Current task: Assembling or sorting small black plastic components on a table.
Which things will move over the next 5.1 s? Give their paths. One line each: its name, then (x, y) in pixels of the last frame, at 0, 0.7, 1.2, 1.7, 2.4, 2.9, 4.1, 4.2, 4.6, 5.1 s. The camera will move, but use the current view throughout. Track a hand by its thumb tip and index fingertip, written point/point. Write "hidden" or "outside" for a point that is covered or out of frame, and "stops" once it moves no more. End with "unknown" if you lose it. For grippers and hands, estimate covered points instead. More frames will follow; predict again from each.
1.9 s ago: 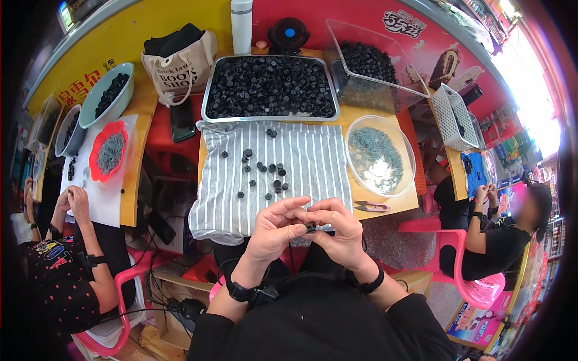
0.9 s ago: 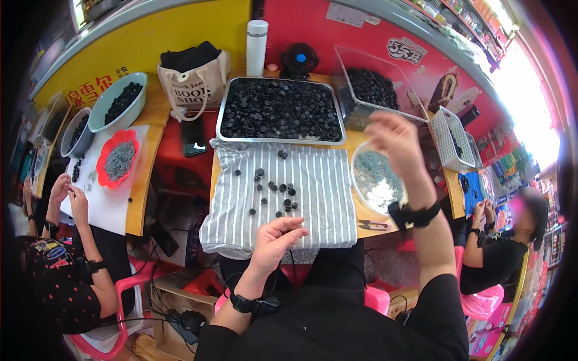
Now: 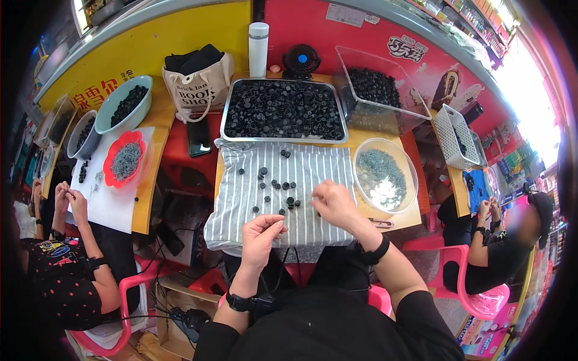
small black plastic cap: (319, 214) hidden hidden (324, 210) (326, 214) (329, 222) (340, 219) (342, 219) (349, 219) (345, 226)
small black plastic cap: (293, 185) (323, 213) (318, 214) (318, 214) (318, 214) (318, 214) (318, 214) (318, 214) (320, 217) (323, 221)
left hand: (279, 223)/(282, 218) (278, 226)/(281, 221) (275, 226)/(277, 221) (281, 226)/(283, 220) (324, 217)/(325, 209) (327, 227)/(331, 218) (312, 221)/(314, 210) (312, 219)/(316, 208) (316, 231)/(323, 223) (318, 221)/(325, 213)
right hand: (316, 204)/(317, 199) (325, 209)/(324, 210) (329, 205)/(326, 205) (391, 193)/(391, 188) (342, 220)/(339, 218) (338, 224)/(335, 220) (347, 221)/(346, 215) (348, 220)/(347, 214) (356, 222)/(354, 216) (351, 227)/(350, 221)

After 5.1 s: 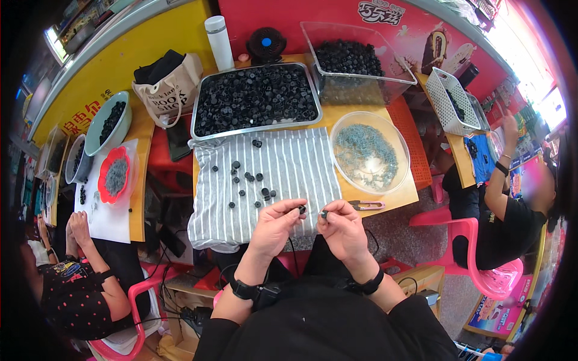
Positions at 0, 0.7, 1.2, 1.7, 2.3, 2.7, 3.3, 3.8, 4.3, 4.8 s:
small black plastic cap: (324, 214) (304, 219) (304, 219) (304, 219) (302, 220) (302, 222) (299, 224) stops
small black plastic cap: (302, 209) (299, 219) (299, 218) (300, 219) (298, 220) (299, 221) stops
left hand: (295, 211)/(303, 201) (292, 220)/(302, 210) (290, 222)/(299, 210) (291, 220)/(300, 209) (293, 221)/(300, 210) (292, 223)/(300, 212) (292, 226)/(300, 215) (292, 229)/(302, 221) stops
right hand: (331, 214)/(329, 208) (305, 225)/(307, 220) (304, 225)/(307, 219) (305, 225)/(308, 220) (303, 225)/(306, 221) (302, 226)/(306, 222) (298, 231)/(303, 226) (297, 234)/(304, 229) (296, 233)/(307, 226) (300, 229)/(311, 231)

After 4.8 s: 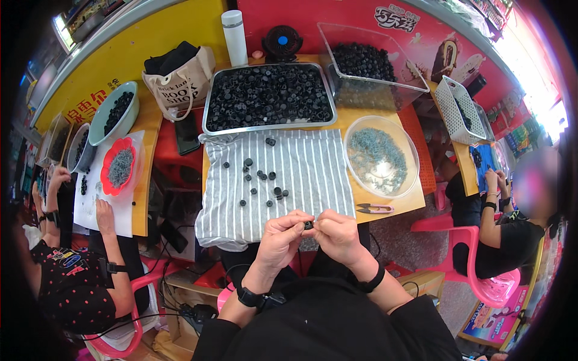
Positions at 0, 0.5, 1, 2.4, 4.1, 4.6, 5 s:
small black plastic cap: (285, 193) (285, 193) (285, 193) hidden (315, 202) (319, 202) (324, 206)
small black plastic cap: (277, 190) (277, 190) (277, 190) (318, 202) hidden hidden hidden
left hand: (302, 226)/(310, 219) (300, 220)/(306, 206) (297, 221)/(304, 213) (273, 193)/(272, 188) (315, 209)/(312, 200) (316, 208)/(317, 200) (319, 215)/(321, 199)
right hand: (311, 229)/(322, 232) (310, 229)/(307, 216) (345, 123)/(343, 110) (322, 208)/(323, 206) (322, 200)/(321, 193) (329, 193)/(326, 192) (332, 204)/(330, 197)

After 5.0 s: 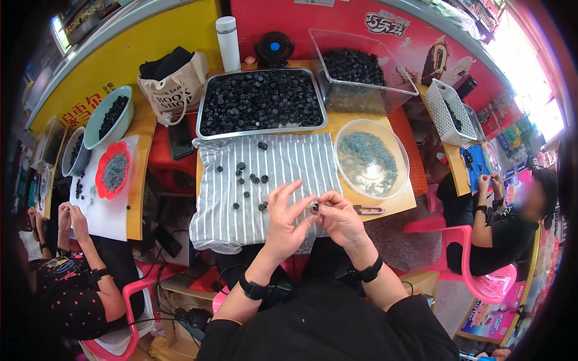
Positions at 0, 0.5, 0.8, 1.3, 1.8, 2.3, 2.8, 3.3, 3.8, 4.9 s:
small black plastic cap: (315, 208) (325, 209) (326, 210) (315, 222) (308, 224) (305, 224) (304, 225) (303, 226) (303, 230) (302, 224)
small black plastic cap: hidden hidden hidden (301, 217) (302, 221) (301, 223) (301, 224) (301, 225) (302, 230) (301, 224)
left hand: (310, 217)/(312, 201) (297, 221)/(301, 209) (300, 222)/(305, 215) (293, 221)/(300, 210) (292, 223)/(300, 212) (292, 225)/(299, 214) (293, 228)/(299, 217) (293, 227)/(299, 218) (294, 232)/(299, 224) (293, 223)/(300, 221)
right hand: (323, 206)/(321, 199) (331, 208)/(330, 204) (332, 209)/(330, 204) (314, 227)/(317, 221) (306, 229)/(311, 224) (306, 230)/(310, 223) (304, 232)/(309, 225) (304, 234)/(309, 231) (302, 238)/(308, 234) (304, 228)/(312, 228)

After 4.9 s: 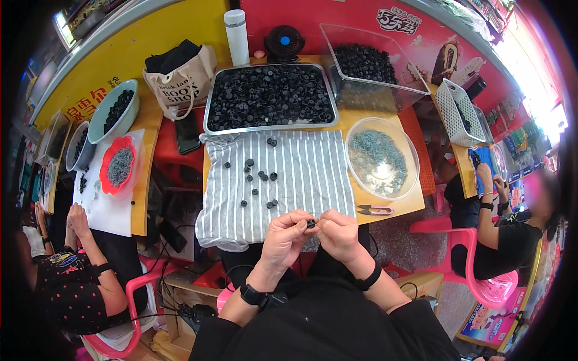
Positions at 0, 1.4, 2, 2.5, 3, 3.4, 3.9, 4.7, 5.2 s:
small black plastic cap: (275, 202) (275, 202) (275, 202) (275, 202) (275, 202) (275, 202) (275, 202) (274, 204) (285, 208)
small black plastic cap: (274, 176) (288, 185) (309, 202) stops
left hand: (302, 222)/(309, 220) (277, 231)/(282, 227) (292, 229)/(297, 226) (293, 231)/(298, 227) unknown
right hand: (313, 227)/(320, 228) (288, 191)/(293, 186) (376, 176)/(376, 175) (373, 175)/(370, 173) (370, 179)/(367, 174) (358, 176)/(355, 173) (332, 197)/(330, 195) (294, 202)/(294, 200) (292, 204)/(292, 203)

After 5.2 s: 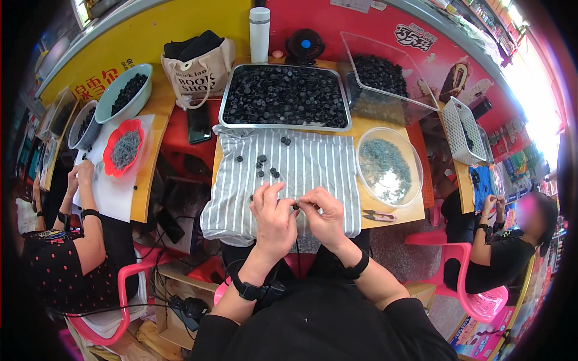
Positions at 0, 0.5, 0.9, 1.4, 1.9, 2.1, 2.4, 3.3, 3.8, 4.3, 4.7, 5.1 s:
small black plastic cap: (295, 206) (303, 211) (305, 215) (337, 207) (335, 204) (340, 203) (344, 209) (330, 221) (329, 222) stops
small black plastic cap: (318, 202) (318, 202) (318, 202) (318, 202) (326, 206) (329, 208) (329, 211) (323, 220) stops
right hand: (302, 203)/(302, 201) (307, 211)/(307, 210) (313, 215)/(310, 211) (342, 209)/(340, 204) (341, 207)/(340, 201) (344, 205)/(343, 200) (350, 212)/(350, 206) (328, 226)/(333, 221) (328, 227)/(334, 223) stops

